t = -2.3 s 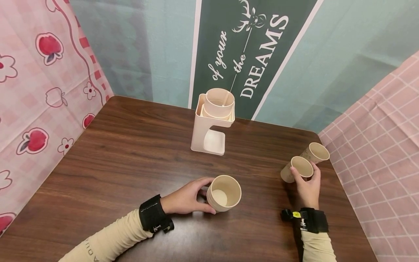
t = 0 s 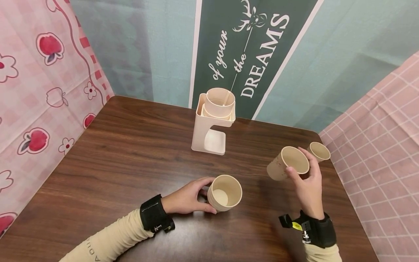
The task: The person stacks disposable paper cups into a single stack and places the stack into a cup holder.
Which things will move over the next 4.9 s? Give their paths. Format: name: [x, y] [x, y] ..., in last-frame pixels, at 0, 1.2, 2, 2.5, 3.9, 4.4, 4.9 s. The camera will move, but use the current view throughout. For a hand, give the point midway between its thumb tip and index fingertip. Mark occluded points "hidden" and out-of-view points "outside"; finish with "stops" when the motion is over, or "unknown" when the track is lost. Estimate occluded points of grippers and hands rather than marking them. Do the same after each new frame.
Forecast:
stack of brown paper cups: [224, 194] [223, 194] [217, 200] [217, 201] [222, 196] stops
brown paper cup: [287, 163] [254, 176] [235, 184] [230, 187] [227, 191] stops
right hand: [300, 159] [261, 170] [240, 182] [233, 185] [228, 191] stops

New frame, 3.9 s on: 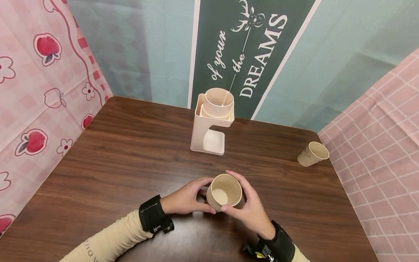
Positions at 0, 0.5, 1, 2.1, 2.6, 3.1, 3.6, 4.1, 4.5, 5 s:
right hand: [228, 191] [229, 190] [229, 190] [299, 138] [327, 123] [335, 129] [323, 142] [323, 146] stops

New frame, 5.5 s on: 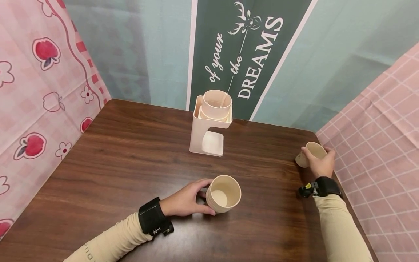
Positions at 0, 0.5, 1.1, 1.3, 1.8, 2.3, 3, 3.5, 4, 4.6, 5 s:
brown paper cup: [310, 154] [311, 151] [316, 143] [316, 141] [316, 139] [316, 138] hidden [305, 144] [290, 152] [267, 167] [252, 174]
right hand: [322, 148] [323, 143] [327, 135] [327, 133] [324, 131] [320, 129] [310, 132] [302, 135] [290, 143] [268, 161] [252, 170]

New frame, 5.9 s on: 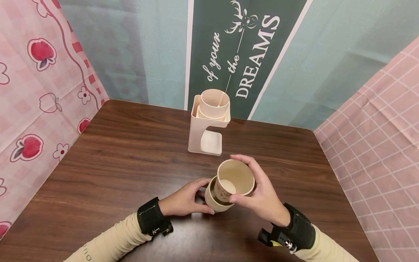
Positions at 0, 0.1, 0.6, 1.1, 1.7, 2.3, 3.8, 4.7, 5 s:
stack of brown paper cups: [215, 199] [216, 199] [215, 201] [215, 202] [218, 199] [219, 198] [223, 194] stops
brown paper cup: [234, 180] [233, 181] [230, 185] [227, 188] [225, 189] [224, 190] hidden hidden hidden
right hand: [234, 177] [232, 178] [228, 183] [225, 187] [224, 190] [223, 191] [226, 190] [228, 198] [227, 197]

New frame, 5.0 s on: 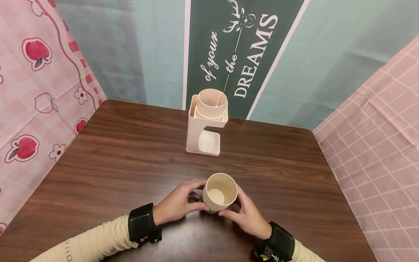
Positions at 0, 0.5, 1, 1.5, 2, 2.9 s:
stack of brown paper cups: [219, 194] [218, 193] [217, 183] [218, 169] [218, 147] hidden
left hand: [215, 197] [213, 195] [212, 185] [213, 172] [213, 150] unknown
right hand: [224, 198] [224, 196] [224, 185] [224, 171] [226, 148] unknown

